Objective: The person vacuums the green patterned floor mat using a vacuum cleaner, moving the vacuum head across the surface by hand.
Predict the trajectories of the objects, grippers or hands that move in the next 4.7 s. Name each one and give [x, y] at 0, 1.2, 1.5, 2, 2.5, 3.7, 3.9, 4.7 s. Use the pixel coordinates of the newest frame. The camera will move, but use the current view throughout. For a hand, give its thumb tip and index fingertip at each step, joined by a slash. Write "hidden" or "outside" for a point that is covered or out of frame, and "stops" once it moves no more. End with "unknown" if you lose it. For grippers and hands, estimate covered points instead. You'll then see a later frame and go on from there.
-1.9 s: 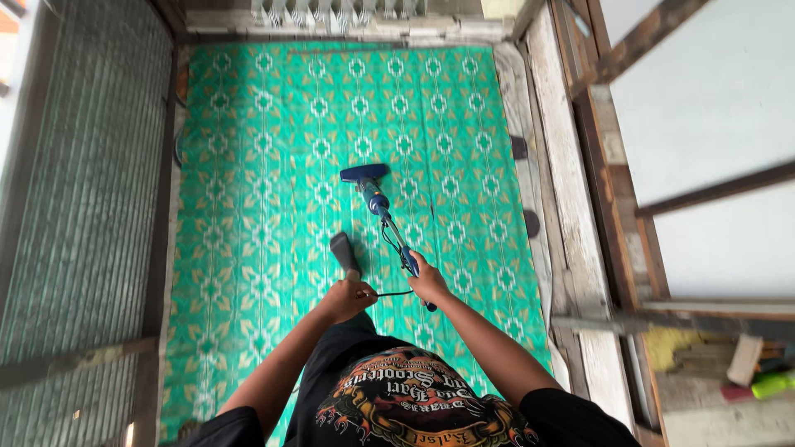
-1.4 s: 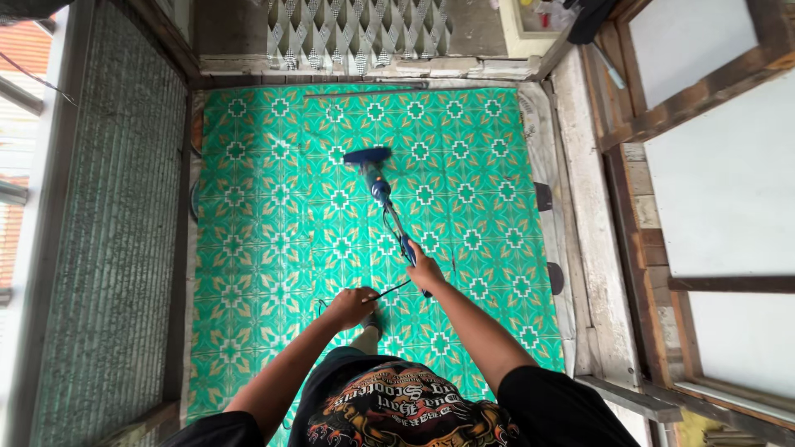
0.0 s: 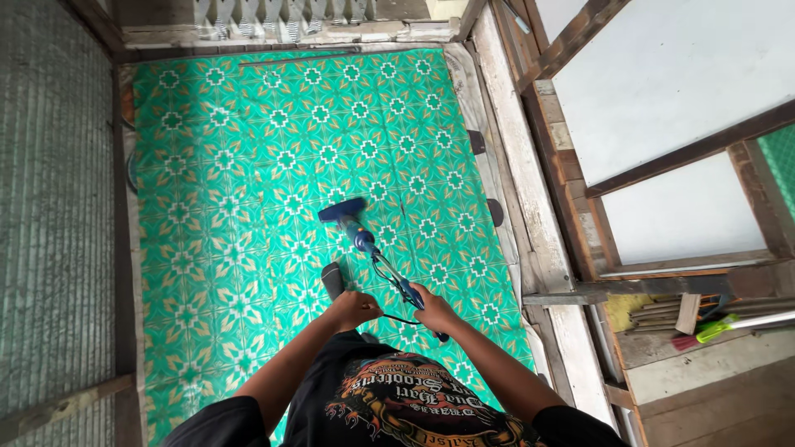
blue stick vacuum cleaner: [365, 242] [325, 103] [324, 83] [317, 58] [325, 98] [332, 197] [341, 226] [330, 146]
black power cord: [395, 318] [350, 182] [353, 163] [354, 124] [346, 150] hidden hidden hidden
left hand: [381, 314]/[377, 311] [345, 198]/[342, 195] [350, 177]/[347, 173] [359, 124]/[352, 132] [367, 163]/[357, 170] [369, 278]/[343, 271] [378, 304]/[347, 287] [368, 217]/[342, 198]
right hand: [419, 315]/[414, 283] [363, 163]/[362, 138] [364, 140]/[360, 117] [347, 116]/[345, 90] [346, 157]/[346, 128] [398, 260]/[394, 260] [425, 275]/[421, 276] [352, 201]/[354, 209]

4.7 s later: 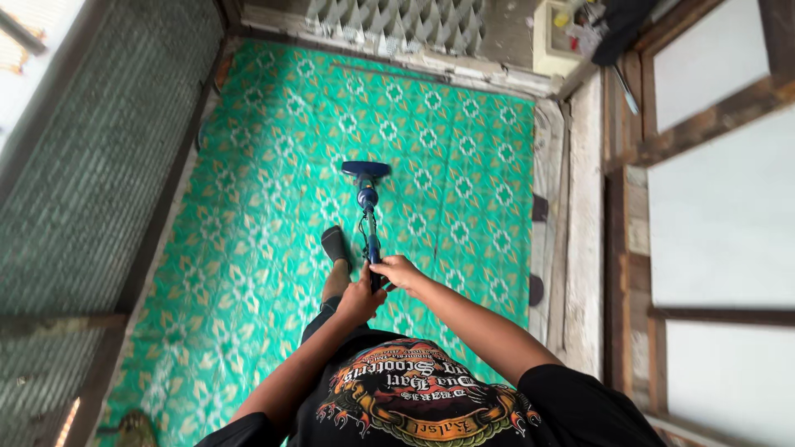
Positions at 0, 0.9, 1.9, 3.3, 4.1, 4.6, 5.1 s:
blue stick vacuum cleaner: [368, 204] [384, 123] [404, 211] [400, 311] [381, 171] [377, 119] [368, 99]
black power cord: hidden [381, 174] [392, 268] [385, 370] [369, 225] [368, 176] [359, 152]
left hand: [383, 292]/[363, 261] [376, 193]/[372, 192] [378, 286]/[375, 288] [359, 381]/[357, 382] [354, 246]/[350, 241] [360, 196]/[355, 193] [354, 172]/[348, 172]
right hand: [372, 266]/[372, 272] [408, 176]/[411, 161] [430, 274]/[435, 255] [426, 391]/[433, 367] [412, 230]/[416, 211] [404, 165]/[407, 152] [388, 143]/[392, 131]

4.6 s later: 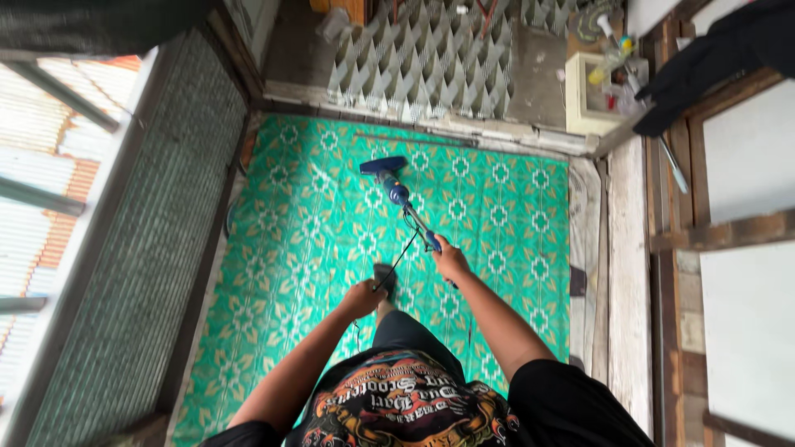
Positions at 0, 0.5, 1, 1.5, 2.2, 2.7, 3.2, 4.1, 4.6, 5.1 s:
blue stick vacuum cleaner: [401, 199] [391, 176] [398, 213] [406, 293] [426, 411] [418, 371] [422, 266] [429, 320] [420, 399] [414, 334]
black power cord: [394, 264] [383, 238] [395, 267] [399, 360] outside [403, 436] [405, 326] [413, 371] outside [404, 390]
left hand: [385, 291]/[379, 283] [378, 264]/[371, 261] [379, 297]/[376, 299] [377, 378]/[380, 386] outside outside [386, 349]/[385, 348] [391, 369]/[392, 378] [398, 436]/outside [381, 395]/[375, 407]
right hand: [433, 251]/[436, 233] [414, 225]/[418, 209] [428, 263]/[432, 245] [435, 367]/[441, 343] outside outside/[446, 426] [436, 329]/[444, 309] [438, 405]/[447, 381] outside [438, 431]/[445, 403]

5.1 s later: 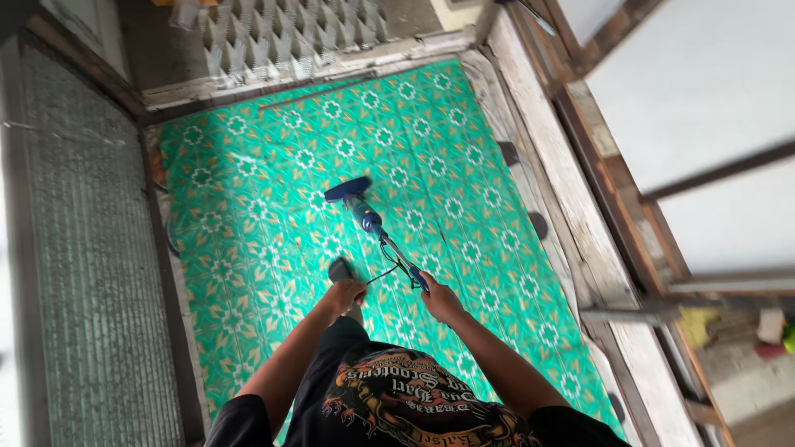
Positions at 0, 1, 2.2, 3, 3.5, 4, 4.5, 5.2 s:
blue stick vacuum cleaner: [373, 225] [352, 168] [441, 381] [451, 401] [466, 379] [440, 325] [379, 233] [316, 148]
black power cord: [383, 274] [359, 217] [452, 443] outside [484, 437] [465, 373] [404, 286] hidden
left hand: [365, 286]/[364, 299] [350, 237]/[349, 243] outside outside outside [462, 392]/[463, 400] [428, 305]/[408, 298] [352, 211]/[336, 217]
right hand: [423, 293]/[423, 273] [392, 216]/[391, 201] outside/[493, 421] outside outside/[527, 424] [501, 374]/[497, 351] [404, 281]/[401, 259] [391, 191]/[394, 190]

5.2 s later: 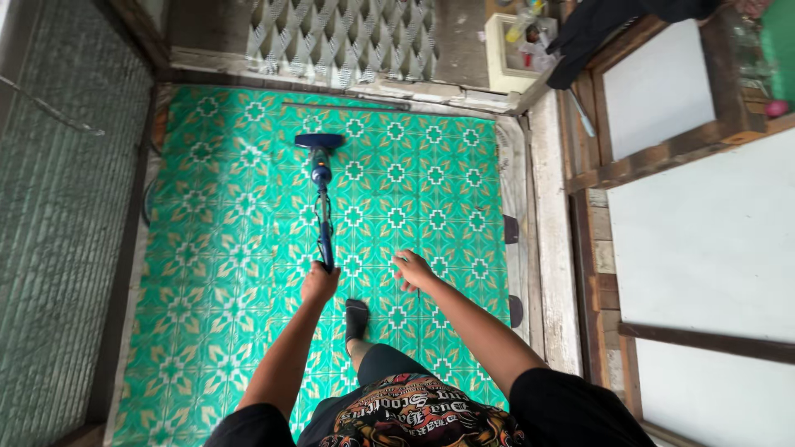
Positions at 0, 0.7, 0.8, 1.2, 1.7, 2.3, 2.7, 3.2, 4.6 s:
blue stick vacuum cleaner: [322, 181] [324, 273] [322, 286] [314, 297] [322, 262] [316, 196] [320, 165] [352, 224] [407, 400]
black power cord: hidden hidden hidden hidden hidden hidden hidden [368, 312] outside
left hand: [341, 266]/[321, 264] [321, 376]/[300, 361] [321, 394]/[300, 382] [321, 395]/[300, 388] [332, 350]/[315, 347] [331, 275]/[313, 274] [347, 235]/[331, 238] [383, 288]/[375, 280] outside
right hand: [392, 258]/[395, 252] [379, 319]/[378, 310] [371, 334]/[370, 324] [380, 348]/[378, 341] [397, 330]/[395, 323] [400, 287]/[399, 282] [405, 246]/[403, 243] [386, 274]/[385, 278] outside

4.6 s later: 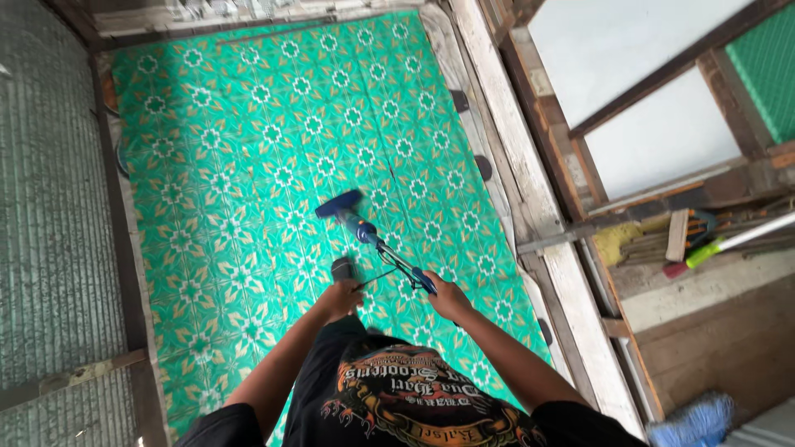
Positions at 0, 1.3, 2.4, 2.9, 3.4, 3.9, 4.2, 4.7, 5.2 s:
blue stick vacuum cleaner: [368, 235] [311, 156] [320, 194] [294, 126] [318, 170] [345, 227] [338, 217] [298, 159] [272, 108]
black power cord: [378, 277] [320, 206] [332, 246] [306, 182] [333, 219] [358, 267] [354, 261] [322, 215] [300, 172]
left hand: [361, 294]/[360, 297] [306, 227]/[305, 225] [317, 258]/[317, 263] [305, 207]/[297, 203] [320, 231]/[318, 236] [340, 266]/[338, 271] [341, 268]/[339, 274] [325, 234]/[323, 234] [309, 189]/[305, 195]
right hand: [430, 296]/[425, 268] [366, 210]/[360, 188] [375, 264]/[371, 237] [338, 183]/[334, 159] [371, 229]/[366, 206] [408, 290]/[402, 262] [397, 278]/[391, 252] [351, 219]/[345, 195] [309, 163]/[313, 145]

